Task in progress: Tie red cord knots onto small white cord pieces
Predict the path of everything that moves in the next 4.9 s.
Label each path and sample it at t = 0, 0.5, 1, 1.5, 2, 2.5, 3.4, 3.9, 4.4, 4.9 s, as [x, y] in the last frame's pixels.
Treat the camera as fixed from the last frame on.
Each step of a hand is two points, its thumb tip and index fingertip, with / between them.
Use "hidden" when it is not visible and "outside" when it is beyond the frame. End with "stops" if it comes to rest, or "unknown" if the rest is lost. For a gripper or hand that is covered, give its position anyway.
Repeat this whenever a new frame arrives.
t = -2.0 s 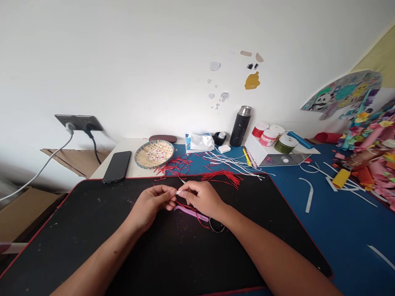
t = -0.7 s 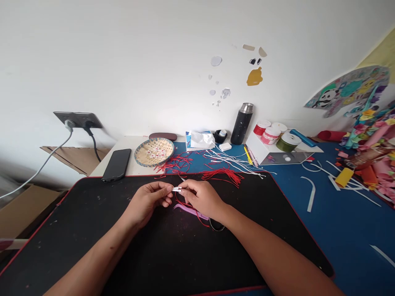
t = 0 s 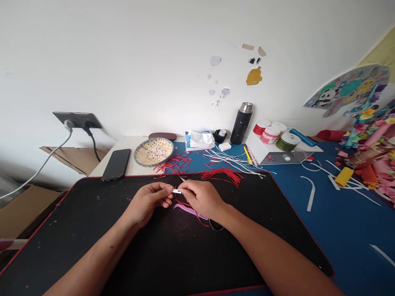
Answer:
small white cord piece: [177, 191] [177, 188] [174, 189] [175, 191] [177, 190] [179, 189] [179, 189] [170, 181] [172, 182] [174, 183]
red cord: [201, 222] [201, 222] [201, 222] [201, 222] [201, 222] [201, 222] [201, 222] [201, 222] [202, 223] [209, 196]
left hand: [176, 189]/[173, 191] [179, 188]/[177, 191] [180, 191]/[178, 185] [179, 190]/[178, 191] [178, 190]/[177, 191] [175, 188]/[175, 189] [174, 187]/[174, 189] [166, 181]/[166, 182] [168, 182]/[167, 183] [170, 183]/[170, 184]
right hand: [182, 190]/[177, 193] [179, 187]/[177, 188] [181, 187]/[180, 194] [180, 188]/[180, 196] [178, 190]/[180, 197] [193, 177]/[192, 183] [218, 179]/[216, 183] [214, 181]/[213, 183] [191, 210]/[193, 208] [194, 205]/[193, 207]

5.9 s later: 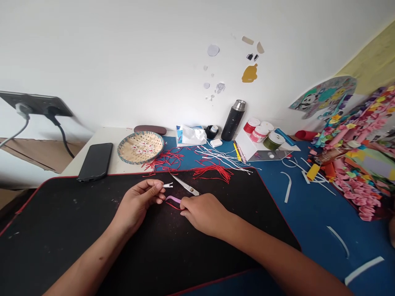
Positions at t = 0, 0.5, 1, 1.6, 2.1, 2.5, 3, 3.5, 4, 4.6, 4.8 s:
small white cord piece: [168, 185] [167, 184] [172, 192] [172, 192] [173, 193] [173, 192] [168, 185] [170, 188] [178, 198] [172, 188] [168, 186]
red cord: [175, 207] [171, 208] [169, 177] [160, 177] [160, 180] [159, 178] [152, 177] [158, 187] [167, 184] [160, 185] [158, 184]
left hand: [164, 185]/[163, 185] [163, 185]/[162, 185] [169, 191]/[167, 189] [169, 188]/[170, 187] [170, 188]/[170, 189] [170, 187]/[168, 191] [165, 182]/[164, 185] [167, 185]/[167, 189] [174, 193]/[173, 199] [165, 187]/[166, 191] [160, 187]/[163, 189]
right hand: [182, 212]/[184, 210] [184, 209]/[184, 210] [176, 188]/[179, 190] [171, 192]/[172, 193] [171, 196]/[173, 196] [170, 193]/[171, 196] [167, 196]/[167, 205] [166, 202]/[166, 210] [174, 181]/[175, 189] [166, 196]/[167, 203] [164, 201]/[164, 209]

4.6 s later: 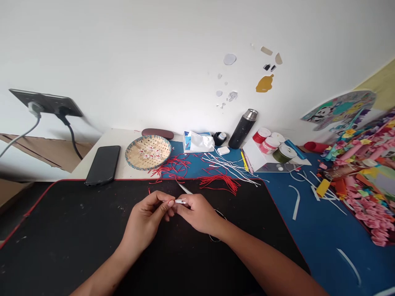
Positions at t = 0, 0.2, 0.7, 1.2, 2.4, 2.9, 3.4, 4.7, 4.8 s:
right hand: [173, 207]/[174, 215] [171, 213]/[170, 221] [179, 202]/[176, 209] [183, 191]/[181, 195] [176, 202]/[175, 205] [180, 198]/[178, 201] [179, 199]/[178, 202] [177, 197]/[177, 198] [177, 197]/[177, 198]

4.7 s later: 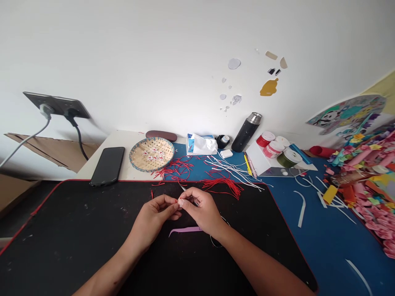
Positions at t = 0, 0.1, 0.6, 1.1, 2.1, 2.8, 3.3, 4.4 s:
right hand: [179, 200]/[180, 201] [179, 200]/[180, 201] [179, 200]/[180, 201] [179, 200]/[180, 201] [179, 204]/[180, 200] [178, 206]/[174, 205] [179, 206]/[174, 208] [181, 204]/[177, 206]

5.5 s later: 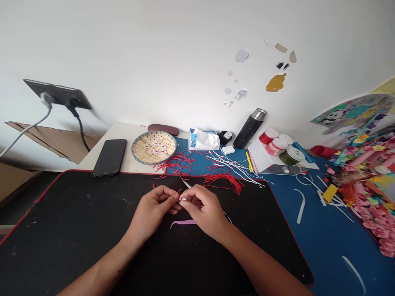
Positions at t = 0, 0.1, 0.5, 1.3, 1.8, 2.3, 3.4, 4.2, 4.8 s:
left hand: [183, 194]/[178, 197] [184, 195]/[179, 198] [183, 198]/[181, 202] [185, 200]/[182, 203] stops

